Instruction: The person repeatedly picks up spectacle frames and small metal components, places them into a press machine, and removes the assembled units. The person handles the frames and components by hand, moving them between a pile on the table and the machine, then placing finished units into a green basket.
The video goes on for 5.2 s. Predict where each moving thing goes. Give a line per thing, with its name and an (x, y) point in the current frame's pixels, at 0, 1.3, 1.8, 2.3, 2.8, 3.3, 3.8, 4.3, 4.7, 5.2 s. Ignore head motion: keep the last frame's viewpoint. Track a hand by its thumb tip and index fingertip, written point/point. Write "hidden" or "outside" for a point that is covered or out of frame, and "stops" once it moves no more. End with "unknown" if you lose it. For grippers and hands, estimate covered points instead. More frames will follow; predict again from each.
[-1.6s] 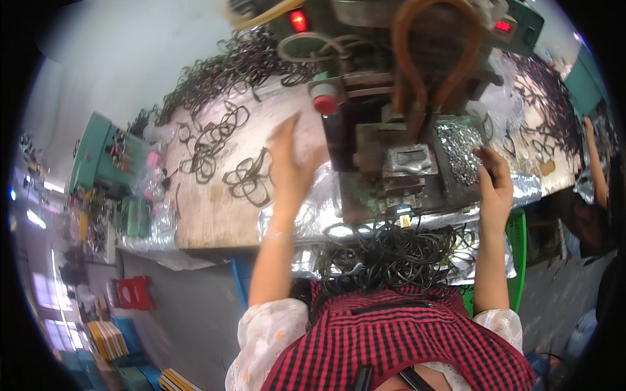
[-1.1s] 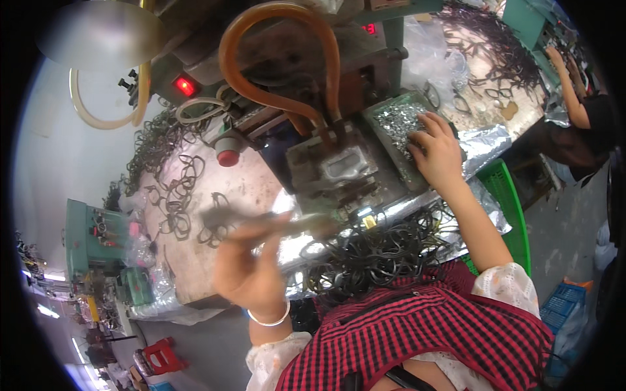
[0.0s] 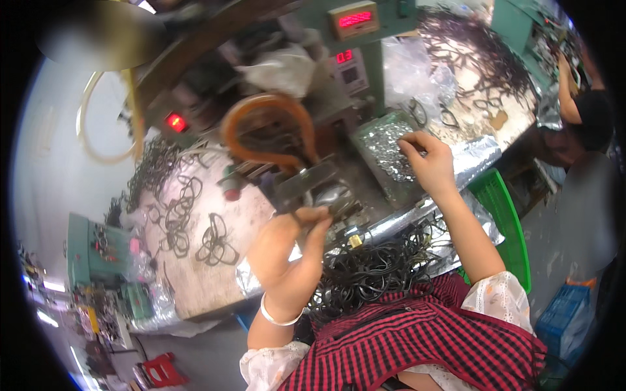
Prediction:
dark spectacle frame: (313, 194) (334, 183) (334, 228) hidden hidden hidden hidden hidden hidden hidden
dark spectacle frame: (217, 250) (210, 220) (209, 213) (307, 184) (314, 184) (346, 177) (346, 177) (319, 187) hidden hidden
dark spectacle frame: (213, 246) (213, 246) (213, 246) (213, 246) (213, 246) (213, 246) (213, 246) (206, 228) (216, 203) (312, 187)
left hand: (320, 220)/(316, 212) (215, 218)/(208, 217) (199, 219)/(182, 216) (317, 215)/(299, 204) (325, 217)/(312, 207) (289, 212)/(283, 202) (214, 240)/(208, 233) (210, 232)/(204, 230) (237, 231)/(220, 219) (324, 217)/(313, 210)
right hand: (404, 143)/(404, 139) (377, 178)/(371, 156) (331, 176)/(330, 148) (400, 159)/(402, 152) (409, 140)/(408, 135) (396, 148)/(394, 142) (434, 176)/(429, 166) (342, 171)/(341, 144) (346, 189)/(340, 154) (402, 145)/(404, 141)

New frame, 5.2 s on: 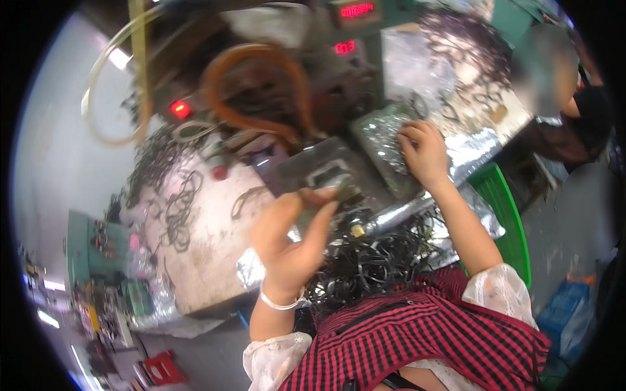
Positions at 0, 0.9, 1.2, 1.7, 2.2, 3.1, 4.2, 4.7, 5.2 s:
dark spectacle frame: (315, 176) (372, 151) (372, 151) (345, 165) hidden hidden hidden hidden hidden
dark spectacle frame: (249, 201) (249, 201) (252, 190) (219, 212) (228, 201) (362, 157) (331, 170) (329, 216) hidden
dark spectacle frame: hidden hidden hidden hidden hidden (169, 236) (181, 212) (204, 225) (202, 229)
left hand: (328, 205)/(317, 197) (280, 183)/(268, 172) (249, 197)/(245, 186) (208, 223)/(221, 208) (265, 224)/(242, 209) (321, 214)/(307, 201) (181, 223)/(170, 218) (207, 239)/(200, 225) (249, 156)/(248, 153)
right hand: (404, 138)/(405, 133) (409, 142)/(407, 134) (426, 165)/(421, 157) (347, 159)/(348, 131) (355, 181)/(346, 144) (417, 131)/(414, 122) (356, 159)/(354, 138) (334, 171)/(333, 136) (437, 159)/(435, 134)

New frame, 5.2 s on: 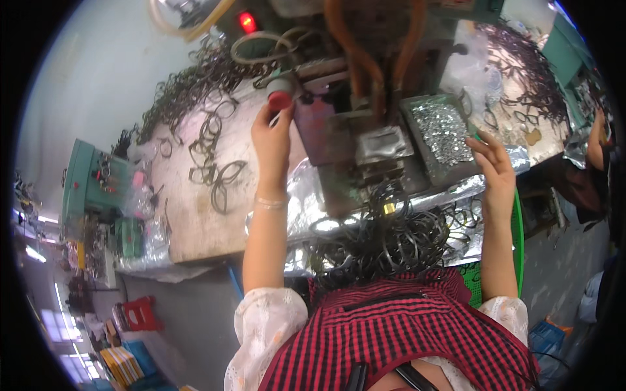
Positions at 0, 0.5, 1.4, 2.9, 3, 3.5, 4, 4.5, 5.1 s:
dark spectacle frame: (219, 174) (218, 173) (351, 142) (418, 137) (418, 137) (356, 145) hidden hidden hidden
dark spectacle frame: (219, 194) (219, 194) (219, 194) (219, 194) (219, 194) (251, 159) (309, 132) (361, 140) (399, 137)
left hand: (289, 106)/(287, 104) (218, 170)/(215, 171) (367, 179)/(358, 165) (234, 168)/(228, 170) (226, 175)/(216, 178) (254, 169)/(245, 166) (321, 172)/(306, 156) (375, 171)/(364, 161) (320, 131)/(283, 101)
right hand: (478, 158)/(480, 134) (458, 154)/(463, 147) (455, 145)/(457, 140) (477, 160)/(476, 151) (479, 165)/(478, 155) (398, 133)/(401, 108) (411, 150)/(406, 122) (446, 129)/(450, 126) (445, 131)/(445, 122)

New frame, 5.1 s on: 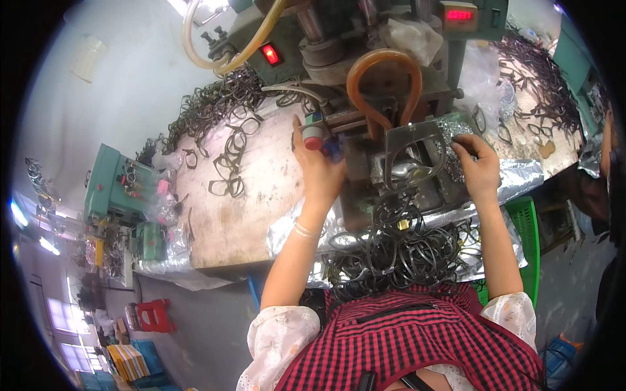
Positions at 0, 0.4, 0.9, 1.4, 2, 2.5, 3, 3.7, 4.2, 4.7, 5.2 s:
dark spectacle frame: (415, 156) (415, 156) (377, 161) hidden hidden hidden hidden hidden hidden hidden hidden
bunch of dark spectacle frames: (401, 252) (401, 252) (401, 252) (401, 252) (400, 254) (348, 270) (310, 303) (309, 293) (304, 298) stops
dark spectacle frame: hidden hidden hidden hidden (232, 199) (232, 199) (232, 199) (232, 199) (232, 199) (230, 192) (208, 178)
left hand: (338, 149)/(302, 120) (338, 144)/(332, 137) (217, 176)/(222, 164) (236, 182)/(236, 172) (359, 268)/(347, 243) (302, 292)/(302, 293) (278, 314)/(279, 302) (295, 304)/(288, 294) (260, 247)/(257, 241) (236, 196)/(238, 190) (216, 183)/(215, 178)
right hand: (457, 147)/(457, 138) (466, 153)/(467, 146) (412, 150)/(409, 125) (401, 160)/(402, 118) (476, 256)/(483, 226) (360, 295)/(361, 267) (389, 303)/(385, 286) (339, 315)/(328, 305) (369, 237)/(367, 226) (418, 250)/(425, 243) (373, 243)/(373, 234)

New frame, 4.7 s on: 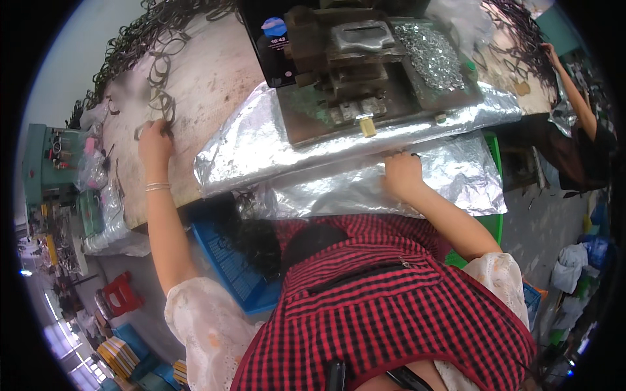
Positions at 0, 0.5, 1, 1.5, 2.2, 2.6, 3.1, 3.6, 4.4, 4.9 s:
dark spectacle frame: (155, 127) (123, 112) (111, 93) (320, 45) (348, 62) (392, 64) (392, 64) (314, 56) hidden hidden
dark spectacle frame: hidden hidden (154, 91) (154, 91) (154, 91) (157, 92) (172, 106) (194, 89) (306, 54) (384, 61)
left hand: (162, 131)/(163, 124) (132, 115)/(130, 109) (121, 100)/(113, 93) (358, 60)/(331, 19) (346, 99)/(328, 51) (190, 88)/(188, 93) (179, 100)/(176, 104) (191, 90)/(188, 79) (353, 56)/(340, 36) (272, 119)/(231, 94)
right hand: (378, 173)/(386, 166) (324, 167)/(323, 157) (450, 136)/(446, 137) (443, 63)/(443, 56) (407, 42)/(405, 41) (440, 59)/(437, 51) (466, 90)/(463, 79) (380, 33)/(386, 9) (429, 58)/(433, 55) (431, 55)/(435, 49)

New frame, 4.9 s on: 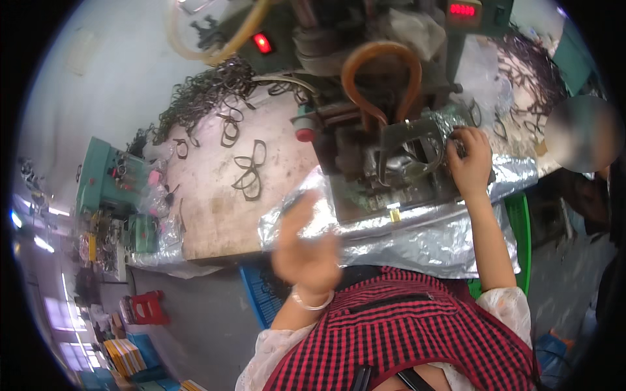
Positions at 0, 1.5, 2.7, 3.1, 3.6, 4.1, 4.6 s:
dark spectacle frame: (247, 182) (267, 124) (344, 141) (368, 158) (408, 153) stops
left hand: (328, 219)/(304, 204) (271, 143)/(253, 129) (346, 181)/(334, 164) (365, 181)/(358, 166) (323, 218)/(306, 200) (251, 161)/(244, 170) (256, 159)/(232, 142)
right hand: (451, 142)/(454, 137) (394, 144)/(398, 116) (421, 158)/(417, 125) (451, 140)/(456, 136) (454, 141)/(459, 139) (461, 140)/(463, 132) (467, 169)/(465, 157)

